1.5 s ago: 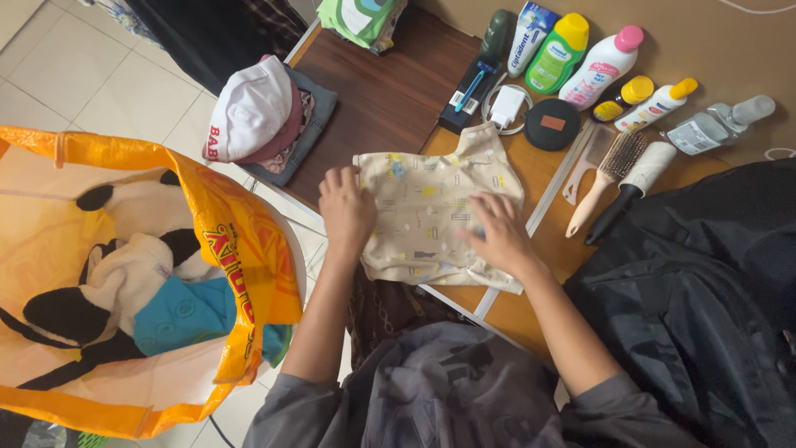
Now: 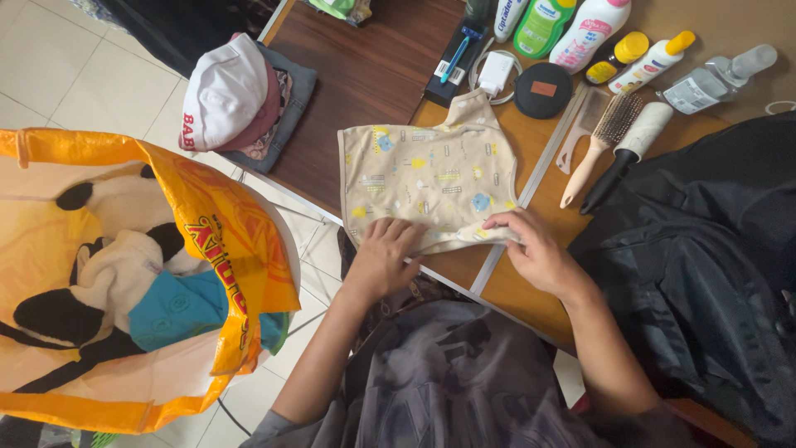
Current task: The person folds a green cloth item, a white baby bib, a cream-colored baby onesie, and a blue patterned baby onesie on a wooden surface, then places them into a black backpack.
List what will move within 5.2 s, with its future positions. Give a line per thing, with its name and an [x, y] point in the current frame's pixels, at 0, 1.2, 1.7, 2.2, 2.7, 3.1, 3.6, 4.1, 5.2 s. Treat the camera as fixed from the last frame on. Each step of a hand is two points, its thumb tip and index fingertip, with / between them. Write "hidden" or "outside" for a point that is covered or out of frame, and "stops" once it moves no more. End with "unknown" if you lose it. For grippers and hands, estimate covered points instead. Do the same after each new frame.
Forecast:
cream patterned baby shirt: [429, 180] [426, 175] [425, 173] [431, 168] [424, 169] [421, 165] [420, 166] [421, 165] [427, 187]
left hand: [409, 260]/[422, 227] [372, 196]/[361, 192] [363, 183]/[353, 179] [408, 203]/[406, 185] [410, 209]/[398, 174] [409, 207]/[398, 171] [411, 208]/[399, 173] [410, 208]/[397, 173] [361, 151]/[364, 145]
right hand: [507, 242]/[491, 223] [507, 174]/[501, 144] [506, 207]/[513, 192] [481, 192]/[484, 177] [453, 203]/[476, 158] [454, 172]/[465, 154] [466, 171]/[453, 146] [439, 188]/[451, 144] [475, 128]/[482, 120]

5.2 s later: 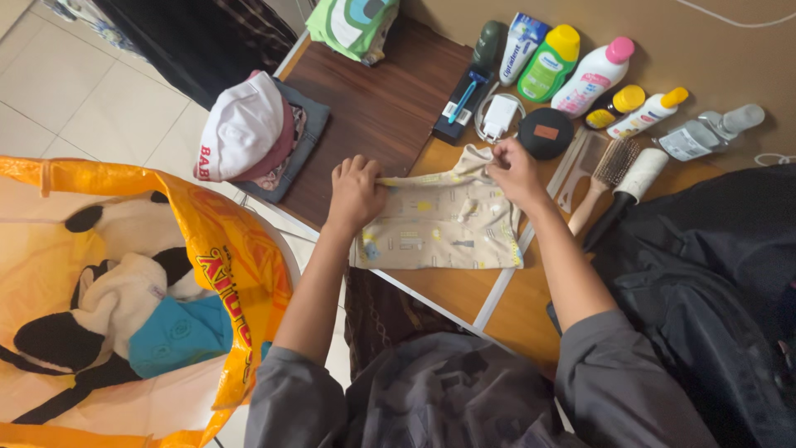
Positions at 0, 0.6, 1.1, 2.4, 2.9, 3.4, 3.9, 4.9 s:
cream patterned baby shirt: [438, 220] [441, 231] [433, 230] [468, 232] [479, 224] [486, 219] stops
left hand: [377, 183]/[379, 177] [372, 222]/[382, 212] [393, 229]/[394, 202] [423, 253]/[414, 252] [432, 317]/[437, 282] [456, 267]/[456, 252] [460, 237]/[451, 212] [458, 269]/[465, 250]
right hand: [486, 166]/[493, 159] [500, 247]/[499, 237] [461, 245]/[464, 215] [498, 226]/[491, 208] [470, 319]/[472, 297] [493, 271]/[490, 278] [499, 239]/[504, 228] [503, 238]/[525, 220]

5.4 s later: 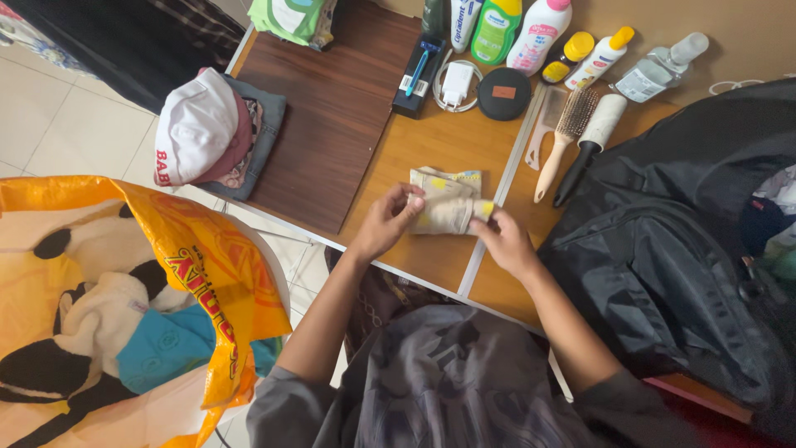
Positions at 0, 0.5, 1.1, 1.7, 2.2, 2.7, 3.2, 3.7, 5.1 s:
cream patterned baby shirt: [448, 202] [445, 196] [447, 201] [433, 198] [412, 202] [366, 180] [320, 135] outside outside
left hand: [423, 200]/[426, 198] [422, 195]/[405, 169] [419, 199]/[407, 180] [410, 194]/[405, 172] [379, 181]/[365, 164] [338, 182]/[337, 168] [290, 135]/[284, 125] outside outside
right hand: [469, 228]/[470, 217] [469, 192]/[482, 203] [467, 200]/[486, 190] [464, 186]/[455, 178] [431, 193]/[431, 168] [388, 154]/[385, 132] [345, 111]/[343, 92] [324, 64]/[321, 59] [323, 116]/[314, 95]

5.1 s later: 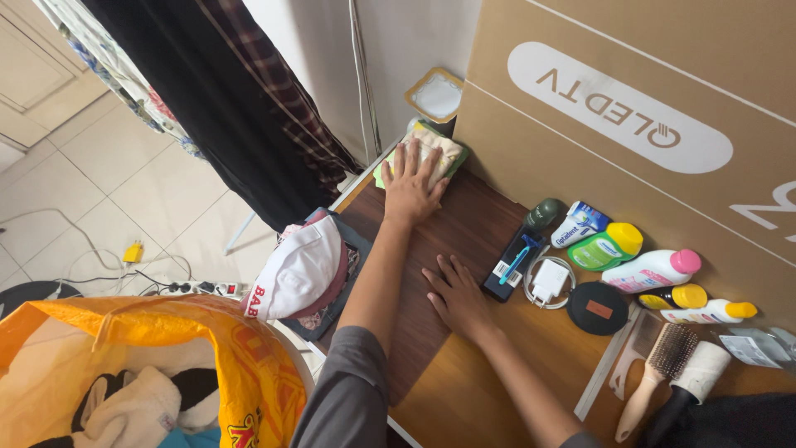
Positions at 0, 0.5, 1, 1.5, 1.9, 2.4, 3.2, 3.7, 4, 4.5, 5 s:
cream patterned baby shirt: [429, 152] [426, 151] [434, 170] stops
left hand: [445, 181]/[436, 148] [447, 194]/[440, 146] [448, 277]/[444, 242] [443, 331]/[436, 298] [498, 357]/[511, 333] outside outside outside outside outside outside
right hand: [430, 295]/[427, 269] [431, 295]/[429, 270] [435, 308]/[437, 270] [454, 339]/[455, 314] [512, 445]/[505, 414] outside outside outside outside outside outside

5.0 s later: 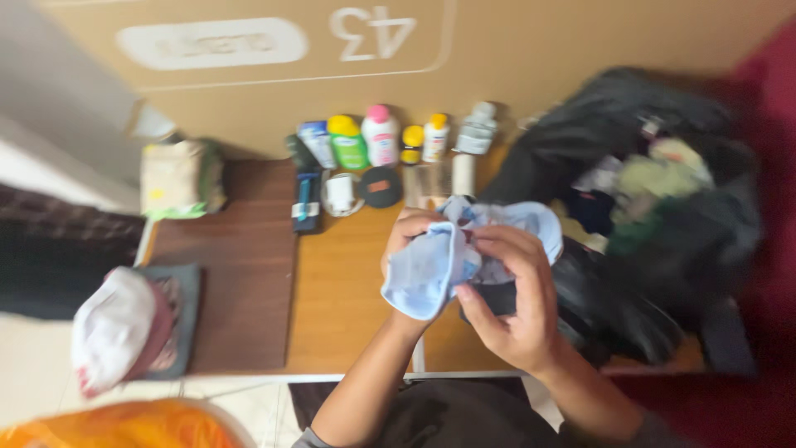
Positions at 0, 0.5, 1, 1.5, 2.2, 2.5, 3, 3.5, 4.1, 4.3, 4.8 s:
light blue patterned baby onesie: [458, 255] [327, 297] [316, 334] [337, 334] [308, 310] [322, 300] [314, 276] [312, 313] [369, 280] [339, 277] [328, 280]
left hand: [467, 261]/[438, 229] [274, 291]/[282, 282] [274, 305]/[273, 299] [281, 315]/[283, 304] [231, 335]/[224, 317] [200, 370]/[181, 337] [203, 368]/[162, 330] [298, 344]/[277, 292] [314, 312]/[309, 306] [246, 322]/[244, 309] [197, 358]/[182, 343]
right hand: [461, 284]/[488, 245] [326, 288]/[322, 271] [286, 366]/[277, 290] [320, 348]/[313, 313] [375, 287]/[347, 273] [393, 248]/[373, 243] [399, 230]/[395, 209] [334, 335]/[319, 283] [371, 257]/[355, 251] [385, 232]/[381, 231] [393, 214]/[403, 216]

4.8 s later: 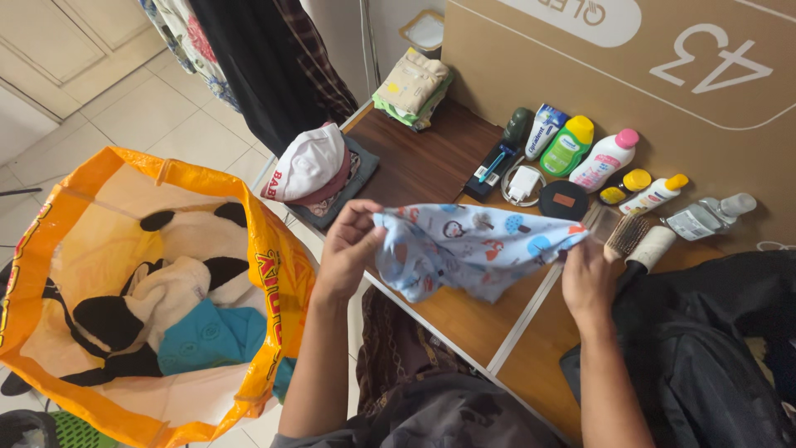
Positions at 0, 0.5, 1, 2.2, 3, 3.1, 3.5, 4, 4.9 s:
light blue patterned baby onesie: [473, 246] [497, 262] [505, 285] [510, 271] [480, 259] [480, 264] [466, 275] [495, 297] [493, 281]
left hand: [377, 226]/[375, 208] [400, 247]/[400, 242] [454, 278]/[440, 298] [400, 228]/[398, 208] [370, 212]/[361, 193] [382, 217]/[372, 197] [476, 279]/[492, 252] [465, 290]/[471, 262] [419, 250]/[421, 240]
right hand: [576, 235]/[576, 243] [609, 245]/[577, 236] [599, 253]/[575, 236] [628, 263]/[630, 240] [607, 262]/[608, 243] [602, 257]/[600, 245] [491, 291]/[498, 259] [546, 271]/[534, 269] [570, 259]/[555, 252]

